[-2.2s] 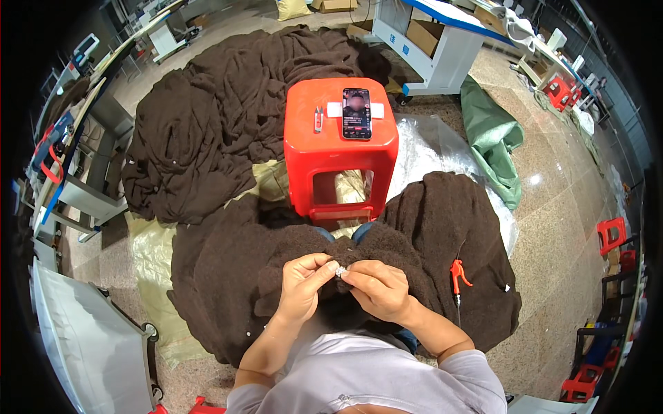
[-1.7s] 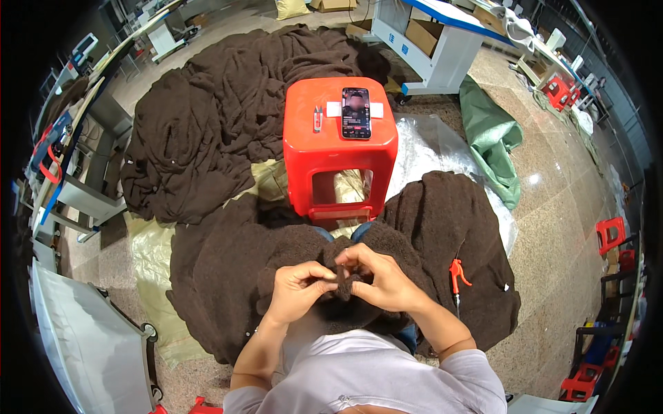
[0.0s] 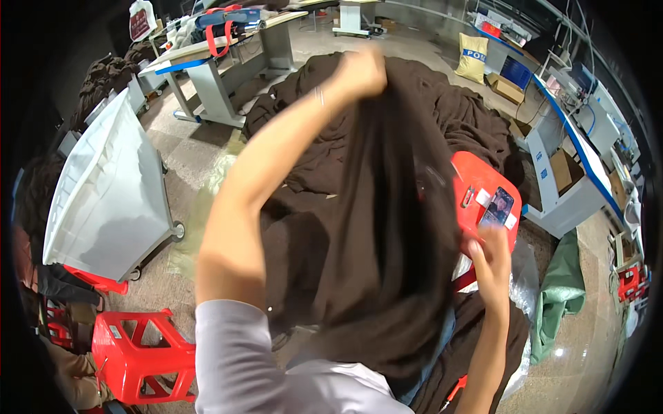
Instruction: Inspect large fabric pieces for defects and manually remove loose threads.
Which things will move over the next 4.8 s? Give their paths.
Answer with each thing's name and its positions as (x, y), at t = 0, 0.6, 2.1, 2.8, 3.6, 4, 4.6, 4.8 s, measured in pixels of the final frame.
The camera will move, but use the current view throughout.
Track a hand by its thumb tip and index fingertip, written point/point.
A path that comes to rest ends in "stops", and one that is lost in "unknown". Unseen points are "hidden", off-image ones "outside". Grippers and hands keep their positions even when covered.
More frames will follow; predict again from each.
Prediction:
dark brown knit garment: (388, 228) (328, 92) hidden hidden hidden hidden hidden hidden
dark brown knit garment: hidden (301, 253) (310, 271) (438, 398) (391, 325) (400, 336) (407, 353) (396, 350)
left hand: (376, 81)/(382, 72) (303, 226)/(298, 215) (297, 252)/(306, 246) (317, 329)/(279, 339) (334, 291)/(347, 282) (328, 298)/(331, 290) (362, 282)/(357, 273) (338, 282)/(335, 275)
right hand: (475, 252)/(485, 235) (407, 328)/(408, 317) (318, 317)/(346, 274) outside/(404, 398) (433, 369)/(436, 361) (488, 377)/(499, 368) outside/(493, 413) outside

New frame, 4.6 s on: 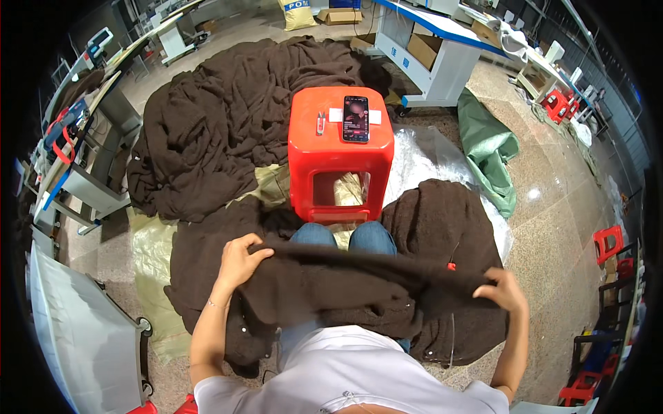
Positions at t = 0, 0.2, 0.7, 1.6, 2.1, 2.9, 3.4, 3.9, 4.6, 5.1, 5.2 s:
dark brown knit garment: (342, 287) (340, 289) (345, 281) (349, 266) (346, 262) (341, 257) (338, 264) (336, 259) (338, 258) (339, 264) (334, 267)
left hand: (269, 255)/(260, 251) (257, 269)/(252, 265) (252, 258)/(252, 252) (315, 265)/(315, 255) (322, 263)/(321, 258) (318, 268)/(322, 266) (321, 280)/(322, 273) (318, 276)/(316, 273) (315, 271)/(318, 267) (320, 274)/(324, 256) (312, 273)/(313, 260)
right hand: (478, 291)/(490, 281) (482, 295)/(486, 288) (504, 261)/(501, 255) (323, 298)/(321, 288) (342, 288)/(335, 276) (333, 280)/(330, 272) (331, 283)/(331, 277) (331, 283)/(342, 284) (330, 276)/(340, 277) (339, 269)/(341, 264) (351, 258)/(354, 253)

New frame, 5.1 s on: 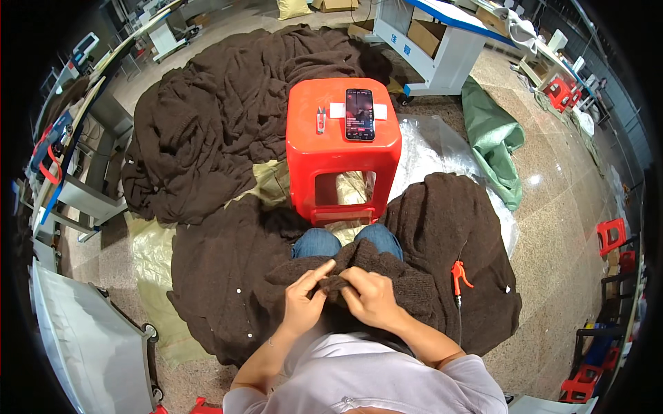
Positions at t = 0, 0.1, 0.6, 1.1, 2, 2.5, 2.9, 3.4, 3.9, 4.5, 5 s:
dark brown knit garment: (347, 285) (342, 287) (345, 296) (357, 294) (352, 290) (351, 288) (350, 286) (367, 285) (354, 289) (349, 293) (348, 283)
left hand: (326, 287)/(329, 269) (317, 286)/(319, 272) (357, 290)/(355, 287) (397, 272)/(397, 267) (353, 274)/(353, 269) (350, 277)/(349, 269) (343, 260)/(344, 251) (315, 250)/(322, 251) (340, 247)/(345, 247) (350, 261)/(350, 252) (345, 273)/(345, 268)
right hand: (346, 284)/(349, 279) (359, 272)/(362, 267) (349, 302)/(360, 283) (405, 274)/(407, 265) (363, 270)/(364, 266) (363, 270)/(367, 269) (351, 279)/(357, 276) (425, 258)/(420, 246) (391, 269)/(389, 258) (368, 267)/(362, 261) (353, 283)/(362, 275)

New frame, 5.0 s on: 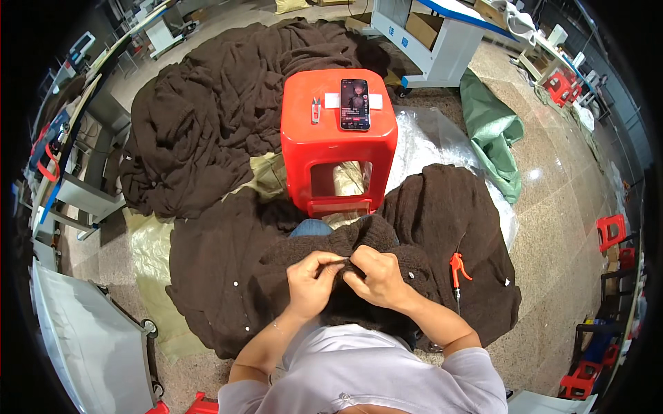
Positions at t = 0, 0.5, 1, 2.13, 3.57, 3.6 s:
dark brown knit garment: (342, 274) (344, 276) (342, 280) (356, 276) (334, 271) (334, 271)
left hand: (339, 264)/(339, 259) (317, 267)/(317, 261) (328, 271)/(327, 264) (304, 241)/(311, 238) (343, 265)/(349, 250) (342, 267)/(348, 252)
right hand: (348, 274)/(356, 265) (372, 253)/(371, 241) (336, 270)/(344, 266) (420, 247)/(420, 237) (358, 264)/(360, 257) (361, 263)/(361, 255)

